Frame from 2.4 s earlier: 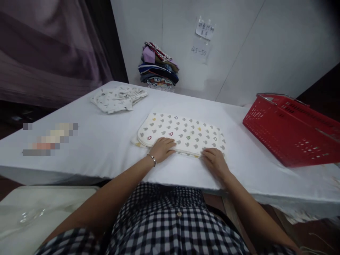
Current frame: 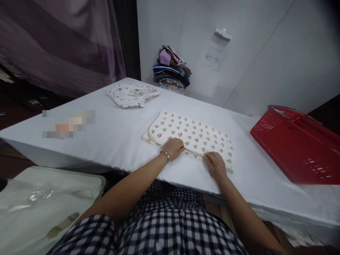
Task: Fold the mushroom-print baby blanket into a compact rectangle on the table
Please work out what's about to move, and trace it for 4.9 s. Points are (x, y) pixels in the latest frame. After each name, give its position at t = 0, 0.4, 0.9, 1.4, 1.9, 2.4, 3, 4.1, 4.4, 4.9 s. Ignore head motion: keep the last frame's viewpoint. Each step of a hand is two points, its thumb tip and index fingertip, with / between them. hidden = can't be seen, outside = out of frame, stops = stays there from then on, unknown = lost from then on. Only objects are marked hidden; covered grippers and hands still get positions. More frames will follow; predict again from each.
left hand: (185, 148)/(183, 149) (180, 150)/(185, 153) (179, 149)/(183, 151) (184, 150)/(184, 152) (184, 149)/(184, 151) (183, 148)/(184, 150) (183, 148)/(184, 150) (183, 151)/(183, 152) (182, 151)/(182, 153) (178, 150)/(180, 149)

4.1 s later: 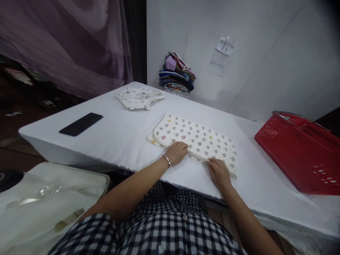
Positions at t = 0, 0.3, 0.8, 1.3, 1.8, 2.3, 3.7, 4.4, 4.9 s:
left hand: (186, 153)/(186, 155) (185, 153)/(185, 156) (181, 152)/(183, 151) (175, 148)/(175, 147) (164, 145)/(166, 145) (160, 144)/(163, 145) (170, 146)/(171, 141) (170, 145)/(171, 142) (169, 145)/(168, 142)
right hand: (210, 165)/(207, 163) (208, 166)/(206, 161) (208, 166)/(206, 162) (208, 166)/(206, 162) (208, 166)/(206, 161) (208, 163)/(204, 160) (238, 165)/(237, 163) (232, 165)/(236, 161) (234, 168)/(237, 161)

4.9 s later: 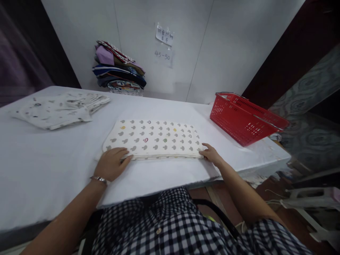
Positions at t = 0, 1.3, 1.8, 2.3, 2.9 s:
mushroom-print baby blanket: (154, 140) (163, 143) (160, 143) (160, 143) (157, 143)
left hand: (130, 157)/(129, 154) (129, 140)/(120, 134) (128, 140)/(121, 134) (136, 129)/(128, 125) (136, 127)/(130, 122)
right hand: (200, 152)/(201, 144) (188, 154)/(188, 146) (174, 131)/(177, 125) (176, 131)/(179, 125) (177, 129)/(179, 125)

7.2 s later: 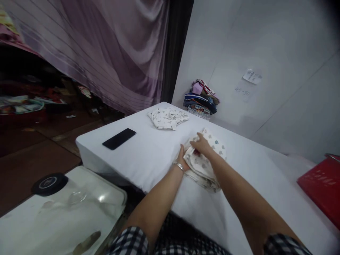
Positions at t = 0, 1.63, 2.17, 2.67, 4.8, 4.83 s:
mushroom-print baby blanket: (205, 160) (205, 163) (208, 160) (212, 162) (204, 159) (204, 159)
left hand: (183, 142)/(199, 146) (213, 147)/(216, 141) (214, 151)/(215, 144) (236, 159)/(236, 142) unknown
right hand: (192, 142)/(198, 133) (203, 176)/(205, 162) unknown

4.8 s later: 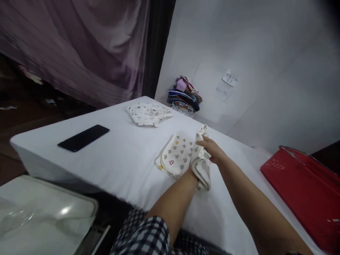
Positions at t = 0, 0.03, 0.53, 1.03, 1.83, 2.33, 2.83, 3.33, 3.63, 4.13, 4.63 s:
mushroom-print baby blanket: (187, 157) (186, 157) (181, 159) (182, 162) (182, 161) (182, 161) (182, 163) (184, 158) stops
right hand: (197, 144)/(194, 137) (193, 143)/(191, 137) (184, 142)/(184, 141) (170, 146)/(172, 143) (190, 138)/(189, 138) (179, 132)/(182, 136) (180, 135)/(183, 140) (177, 155)/(177, 147) (195, 162)/(194, 150) (192, 179)/(199, 163) (199, 183)/(204, 167)

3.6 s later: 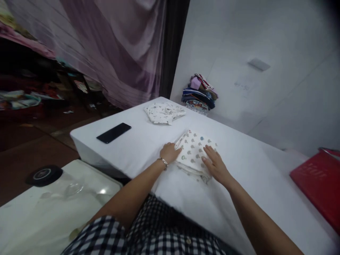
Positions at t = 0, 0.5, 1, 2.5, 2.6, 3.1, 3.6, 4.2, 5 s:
mushroom-print baby blanket: (196, 154) (196, 153) (197, 155) (215, 174) (214, 174) (209, 174) (213, 171) stops
left hand: (182, 150)/(177, 147) (181, 150)/(176, 148) (181, 150)/(176, 148) (203, 152)/(197, 143) unknown
right hand: (205, 158)/(205, 147) (202, 175)/(209, 160) (210, 181)/(216, 166) (248, 192)/(242, 177) (246, 177)/(244, 163) (211, 153)/(215, 146) (210, 164)/(208, 163) (200, 179)/(199, 179) (203, 175)/(204, 178)

